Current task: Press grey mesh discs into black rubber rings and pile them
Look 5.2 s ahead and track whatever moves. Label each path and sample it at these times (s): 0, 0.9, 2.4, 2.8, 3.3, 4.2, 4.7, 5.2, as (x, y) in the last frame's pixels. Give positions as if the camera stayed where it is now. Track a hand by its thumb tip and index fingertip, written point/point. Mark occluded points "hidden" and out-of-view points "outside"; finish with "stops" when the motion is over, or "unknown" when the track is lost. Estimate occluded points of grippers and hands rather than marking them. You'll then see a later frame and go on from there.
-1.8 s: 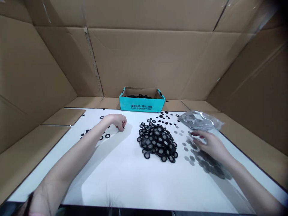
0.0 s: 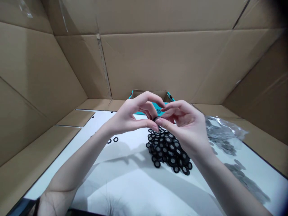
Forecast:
left hand: (161, 127)/(161, 110) (158, 119)/(162, 108) (158, 124)/(163, 116) (156, 124)/(161, 113) (154, 124)/(162, 120) (154, 124)/(160, 116) (155, 123)/(162, 116) (161, 127)/(168, 114)
right hand: (154, 118)/(162, 111) (156, 122)/(163, 113) (162, 122)/(179, 115) (158, 121)/(170, 116) (158, 122)/(175, 120) (157, 122)/(171, 119) (160, 122)/(174, 120) (161, 120)/(166, 114)

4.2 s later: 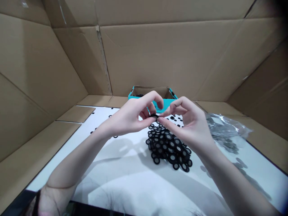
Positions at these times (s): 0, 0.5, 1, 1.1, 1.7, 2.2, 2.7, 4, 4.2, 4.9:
black rubber ring: (154, 116) (155, 116) (158, 118) (158, 119) (159, 119) (160, 118) (162, 117) (161, 115) (159, 118) (160, 119)
grey mesh disc: (154, 117) (155, 117) (158, 118) (159, 119) (159, 120) (161, 118) stops
left hand: (153, 120)/(160, 111) (154, 119)/(162, 112) (161, 123)/(168, 110) (161, 124)/(169, 110) (159, 124)/(174, 111) (163, 125)/(178, 110) (165, 125)/(176, 109) (157, 117)/(164, 109) (152, 116)/(162, 112) (156, 117)/(162, 111)
right hand: (157, 118)/(171, 115) (160, 118)/(175, 116) (161, 116)/(167, 109) (160, 118)/(164, 109) (157, 120)/(164, 108) (159, 118)/(164, 109) (159, 117)/(168, 108) (158, 115)/(171, 108) (154, 120)/(166, 111) (156, 122)/(165, 109)

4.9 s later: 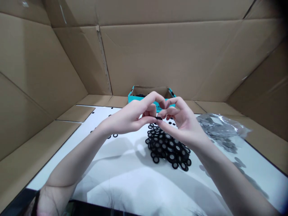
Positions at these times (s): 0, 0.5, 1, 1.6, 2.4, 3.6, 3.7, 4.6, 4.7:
black rubber ring: (159, 118) (160, 115) (161, 116) (161, 116) (164, 115) (166, 135) (167, 135) hidden hidden
grey mesh disc: (160, 116) (160, 117) (161, 117) (161, 117) (164, 116) (166, 135) (167, 135) hidden hidden
left hand: (155, 117)/(161, 110) (154, 113)/(161, 107) (156, 117)/(162, 110) (155, 115)/(162, 110) (157, 115)/(162, 105) (118, 127)/(120, 121) (116, 128)/(117, 122) (118, 125)/(120, 121) (119, 125)/(120, 121)
right hand: (155, 122)/(165, 109) (157, 119)/(169, 107) (158, 119)/(169, 107) (159, 117)/(175, 107) (162, 116)/(180, 107) (165, 133)/(166, 132) (166, 128)/(168, 129) (212, 148)/(210, 143) (209, 147)/(207, 142)

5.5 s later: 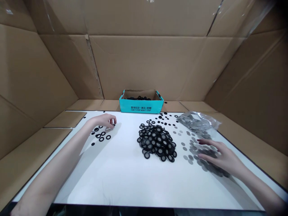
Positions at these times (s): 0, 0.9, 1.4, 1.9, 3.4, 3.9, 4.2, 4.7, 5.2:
black rubber ring: (113, 125) (115, 126) (119, 123) (146, 118) (143, 111) (143, 115) stops
grey mesh disc: hidden (205, 148) (204, 140) (150, 114) (144, 113) (144, 116) stops
left hand: (114, 128)/(114, 125) (117, 126)/(114, 126) (122, 123)/(119, 123) (147, 118)/(145, 112) (144, 111)/(147, 102) (143, 114)/(147, 110) (143, 115)/(145, 112) (143, 117)/(145, 113) (142, 117)/(145, 113)
right hand: (198, 153)/(197, 142) (205, 147)/(206, 150) (204, 140)/(205, 144) (153, 116)/(158, 114) (147, 115)/(150, 109) (147, 117)/(152, 111) (147, 119)/(155, 113) stops

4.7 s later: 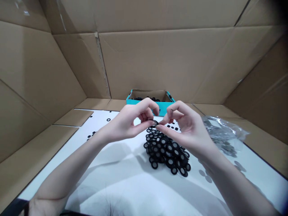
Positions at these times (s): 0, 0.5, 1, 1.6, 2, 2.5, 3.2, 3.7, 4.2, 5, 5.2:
left hand: (152, 122)/(155, 119) (151, 122)/(156, 119) (155, 123)/(156, 115) (153, 121)/(155, 113) (152, 123)/(155, 120) (150, 125)/(156, 120) (150, 123)/(156, 117) (151, 124)/(156, 118) (148, 125)/(156, 121) (161, 128)/(162, 110) (155, 123)/(158, 110)
right hand: (158, 126)/(170, 120) (156, 125)/(168, 121) (159, 120)/(167, 116) (155, 122)/(165, 117) (156, 124)/(168, 118) (156, 122)/(163, 119) (156, 123)/(166, 121) (158, 123)/(164, 123) (158, 124)/(164, 122) (159, 119)/(166, 114) (156, 119)/(169, 115)

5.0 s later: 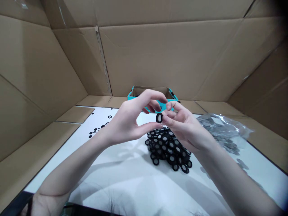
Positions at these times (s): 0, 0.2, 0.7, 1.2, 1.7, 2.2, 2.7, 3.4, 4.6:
black rubber ring: (159, 118) (158, 116) (158, 115) (160, 119) (158, 123) (168, 136) hidden hidden hidden
grey mesh disc: (160, 118) (158, 117) (158, 115) (160, 120) (158, 124) (168, 136) hidden hidden hidden
black rubber ring: (110, 117) (110, 117) (110, 117) (110, 117) (110, 117) hidden hidden (110, 115) (116, 115)
left hand: (163, 125)/(165, 107) (157, 120)/(161, 106) (161, 120)/(161, 100) (158, 121)/(172, 107) (154, 123)/(177, 114) (137, 123)/(140, 118) (111, 124)/(109, 121) (113, 119)/(112, 116) (118, 120)/(116, 117)
right hand: (161, 115)/(169, 111) (158, 116)/(172, 112) (160, 114)/(173, 111) (159, 118)/(163, 107) (157, 123)/(162, 110) (173, 137)/(170, 136) (181, 134)/(183, 133) (210, 149)/(207, 145) (237, 163)/(241, 169)

